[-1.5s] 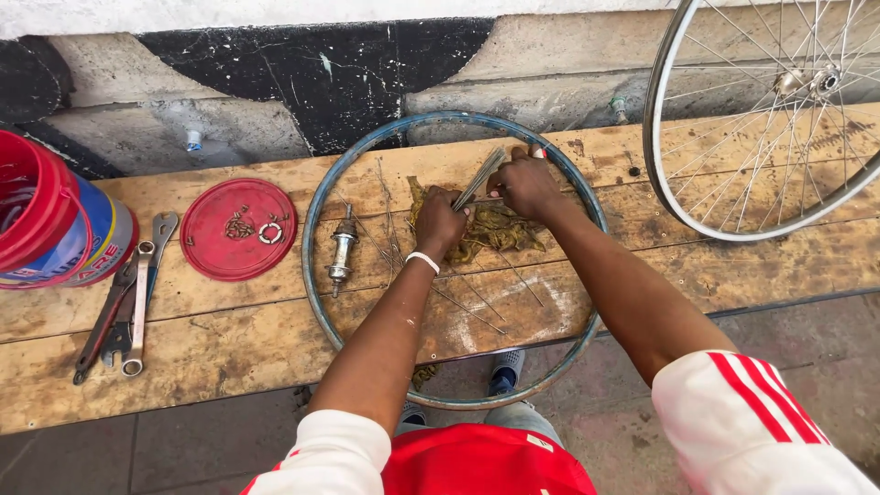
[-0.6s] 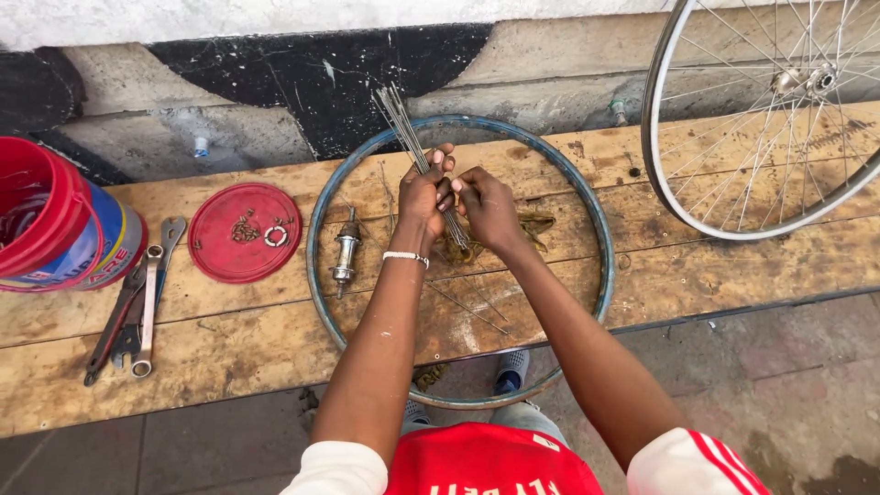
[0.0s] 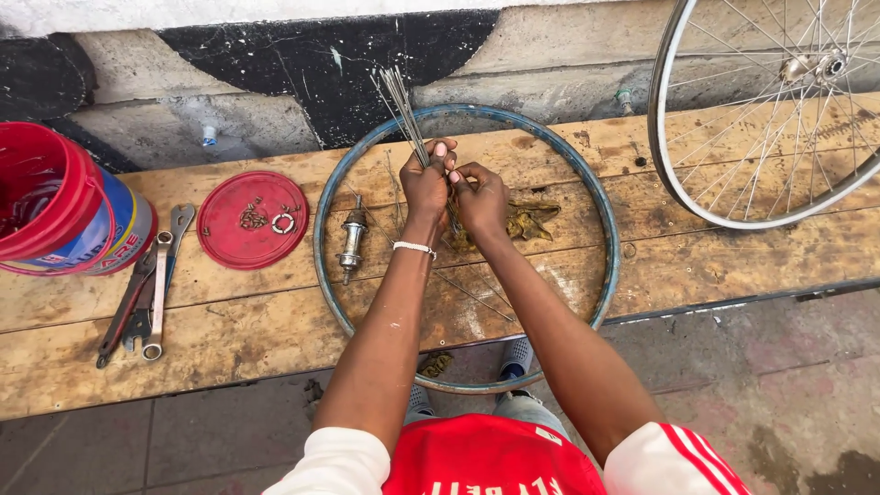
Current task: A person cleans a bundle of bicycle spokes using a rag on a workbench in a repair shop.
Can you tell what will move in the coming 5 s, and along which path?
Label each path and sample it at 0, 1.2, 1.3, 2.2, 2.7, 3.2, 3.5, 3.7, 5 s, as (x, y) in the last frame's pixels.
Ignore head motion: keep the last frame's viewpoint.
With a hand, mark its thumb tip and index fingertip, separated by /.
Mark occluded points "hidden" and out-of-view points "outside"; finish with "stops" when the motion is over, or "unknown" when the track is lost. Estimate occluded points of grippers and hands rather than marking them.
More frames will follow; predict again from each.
bundle of metal spokes: (422, 155) (410, 146) (408, 147) (411, 148) (418, 154) (430, 161) (434, 161) (432, 170) (417, 186)
left hand: (443, 145)/(453, 140) (428, 135)/(445, 136) (427, 138)/(441, 137) (434, 144)/(446, 139) (435, 144)/(448, 144) (446, 153)/(457, 154) (457, 149)/(463, 146) (448, 157)/(459, 156) (426, 164)/(445, 172)
right hand: (454, 180)/(447, 182) (455, 176)/(446, 182) (450, 178)/(444, 186) (447, 165)/(446, 179) (452, 167)/(448, 184) (458, 163)/(454, 180) (461, 164)/(455, 172) (454, 173)/(448, 181) (512, 174)/(499, 179)

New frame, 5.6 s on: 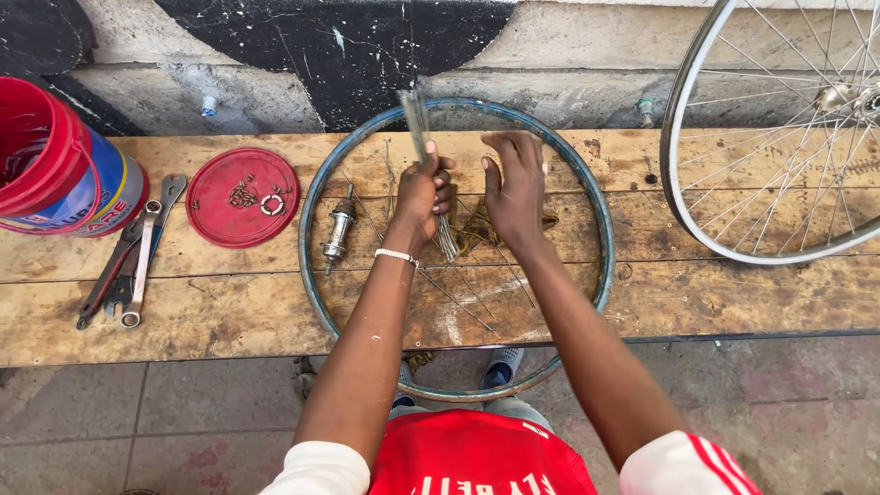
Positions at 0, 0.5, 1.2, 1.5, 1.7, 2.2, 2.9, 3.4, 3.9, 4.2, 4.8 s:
bundle of metal spokes: (429, 175) (419, 171) (417, 180) (419, 175) (419, 177) (414, 187) (441, 160) (398, 194) (397, 220) (409, 214) (412, 189)
dirty olive-yellow rag: (478, 227) (478, 227) (478, 227) (478, 227) (478, 227) (478, 227) (478, 227) (464, 222) (499, 180) stops
single metal spoke: (521, 286) (521, 286) (521, 286) (521, 286) (521, 286) (521, 286) (521, 286) (521, 286) (521, 286) (514, 266) (501, 228)
left hand: (431, 153)/(455, 164) (401, 159)/(436, 187) (396, 136)/(420, 143) (391, 128)/(415, 155) (377, 134)/(415, 158) (369, 115)/(386, 134) (448, 128)/(463, 147) (407, 163)/(418, 179) (423, 214)/(413, 222) (431, 222)/(422, 229) (440, 208)/(421, 198)
right hand: (488, 159)/(482, 143) (501, 196)/(461, 203) (440, 229)/(448, 247) (441, 225)/(443, 239) (439, 225)/(446, 233) (441, 238)/(437, 258) (453, 198)/(440, 220) (486, 222)/(489, 212) (542, 185)/(570, 172) (486, 240)/(488, 240) (491, 224)/(494, 225)

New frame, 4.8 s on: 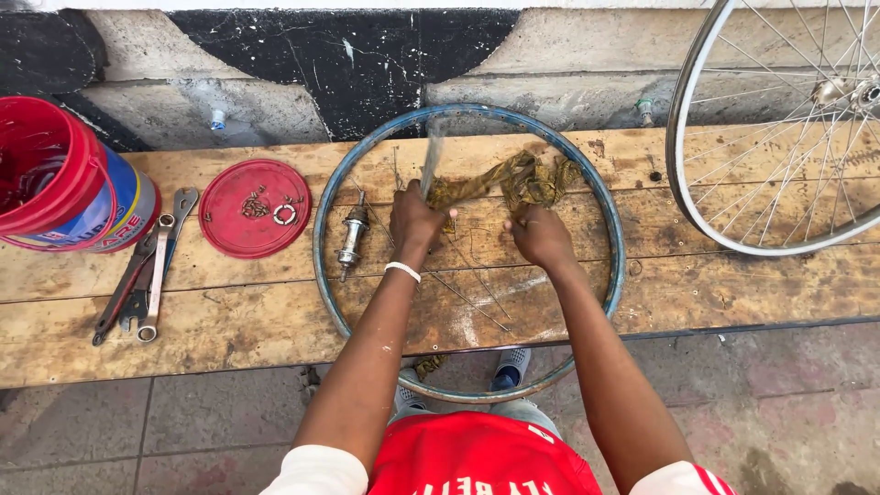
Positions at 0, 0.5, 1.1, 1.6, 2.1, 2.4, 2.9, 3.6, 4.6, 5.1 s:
bundle of metal spokes: (425, 193) (422, 180) (414, 184) (426, 176) (411, 179) (415, 179) (414, 171) (379, 179) (404, 187) (404, 185)
single metal spoke: (520, 227) (505, 214) (482, 192) (462, 186) (450, 183) (446, 190) (438, 201) (420, 207) (458, 175) (472, 171)
left hand: (454, 210)/(434, 201) (441, 192)/(440, 185) (426, 164)/(438, 171) (447, 161)/(450, 151) (429, 163)/(439, 158) (431, 161)/(445, 162) (429, 156)/(442, 154) (391, 160)/(401, 155) (420, 176)/(427, 172) (419, 170)/(425, 165)
right hand: (504, 225)/(506, 226) (467, 254)/(470, 252) (491, 212)/(491, 229) (470, 199)/(465, 212) (475, 196)/(472, 195) (470, 197)/(461, 199) (461, 198)/(455, 201) (452, 212)/(451, 230) (442, 191)/(439, 204) (434, 179)/(434, 191)

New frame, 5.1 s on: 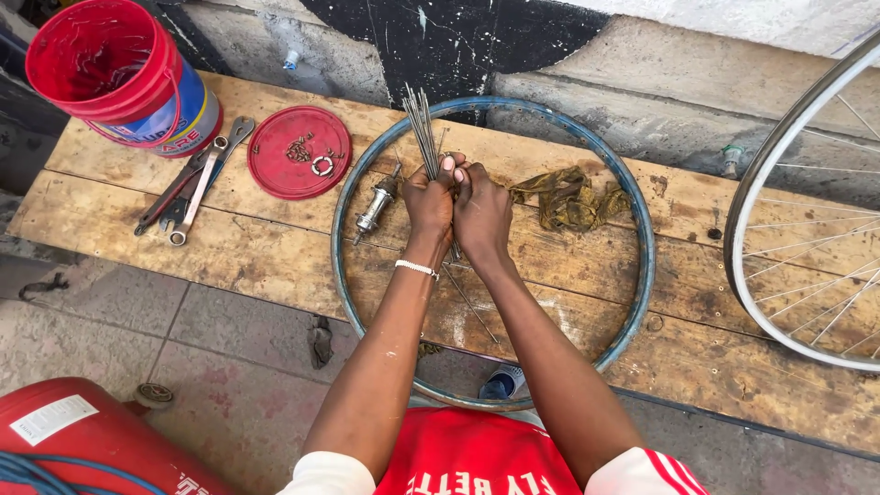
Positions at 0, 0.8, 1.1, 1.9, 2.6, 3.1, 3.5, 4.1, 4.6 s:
bundle of metal spokes: (433, 172) (432, 158) (407, 166) (454, 150) (427, 142) (442, 157) (460, 185) (477, 164) (435, 146)
dirty olive-yellow rag: (561, 198) (561, 198) (551, 197) (476, 187) (498, 247) (513, 272) (513, 272) (513, 272) (523, 252)
single metal spoke: (469, 181) (483, 178) (476, 194) (470, 174) (466, 158) (508, 156) (549, 154) (510, 218) hidden
left hand: (453, 161)/(460, 157) (447, 144)/(459, 138) (425, 152)/(428, 149) (479, 139)/(478, 143) (436, 121)/(448, 118) (447, 137)/(456, 132) (477, 158)/(488, 160) (507, 160)/(505, 162) (455, 129)/(462, 126)
right hand: (459, 175)/(458, 186) (512, 177)/(509, 180) (568, 206)/(574, 204) (482, 163)/(486, 165) (505, 237)/(513, 239) (514, 189)/(526, 173) (542, 160)/(526, 152) (506, 187)/(495, 200) (533, 244)/(545, 227)

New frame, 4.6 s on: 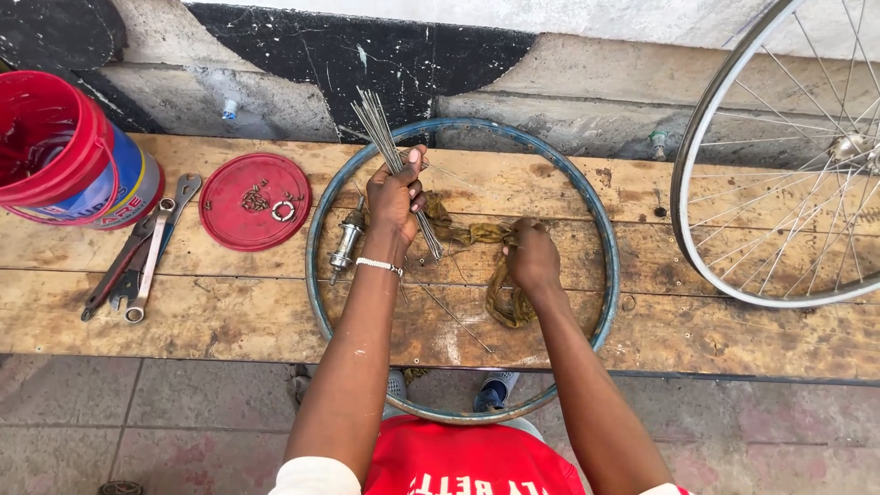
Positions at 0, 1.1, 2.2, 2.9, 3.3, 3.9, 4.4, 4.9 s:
bundle of metal spokes: (400, 176) (441, 187) (408, 161) (421, 173) (419, 168) (414, 169) (375, 187) (340, 218)
dirty olive-yellow rag: (500, 261) (464, 234) (461, 235) (480, 237) stops
single metal spoke: (455, 319) (455, 319) (455, 319) (455, 319) (455, 319) (455, 319) (412, 281) (434, 254)
left hand: (417, 157)/(422, 153) (459, 174)/(462, 176) (422, 146)/(430, 141) (428, 150)/(441, 149) (417, 144)/(429, 145) (417, 141)/(424, 175) (387, 161)/(384, 188) (354, 192)/(363, 208)
right hand: (506, 252)/(513, 234) (459, 203)/(457, 214) (482, 225)/(481, 216) (515, 200)/(503, 202) (492, 192)/(458, 212) (485, 199)/(444, 215) (416, 281)/(421, 283) (440, 258)/(440, 253)

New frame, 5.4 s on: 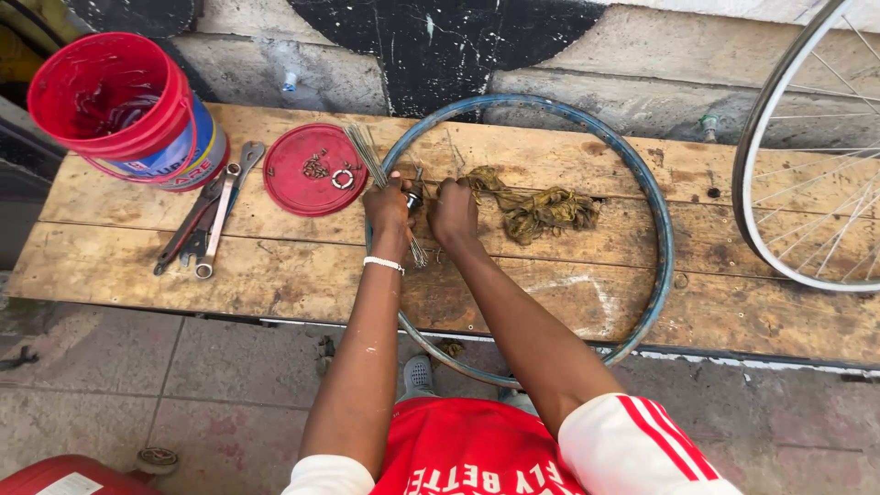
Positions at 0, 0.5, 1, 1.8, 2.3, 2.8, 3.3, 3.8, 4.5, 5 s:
bundle of metal spokes: (386, 195) (405, 189) (457, 159) (458, 166) (450, 168) (509, 167) (521, 197) (500, 196) (493, 216) (491, 212)
dirty olive-yellow rag: (536, 210) (536, 210) (536, 210) (536, 210) (535, 208) (525, 193) (535, 181) (510, 193) (519, 189) (512, 191)
single metal spoke: (452, 172) (460, 178) (477, 160) (487, 165) (476, 174) hidden hidden hidden (527, 198) hidden
left hand: (393, 174)/(407, 185) (416, 173)/(428, 182) (481, 150)/(485, 149) (481, 152)/(489, 153) (464, 156)/(474, 157) (527, 178)/(516, 170) (536, 206)/(533, 207) (520, 206)/(516, 215) (507, 222)/(509, 231) (509, 218)/(510, 227)
right hand: (433, 204)/(441, 202) (464, 191)/(466, 205) (508, 177)/(499, 184) (558, 190)/(537, 178) (528, 215)/(557, 189) (521, 178)/(518, 192) (577, 152)/(561, 155) (531, 167)/(535, 184) (562, 156)/(562, 174) (539, 171)/(536, 181)

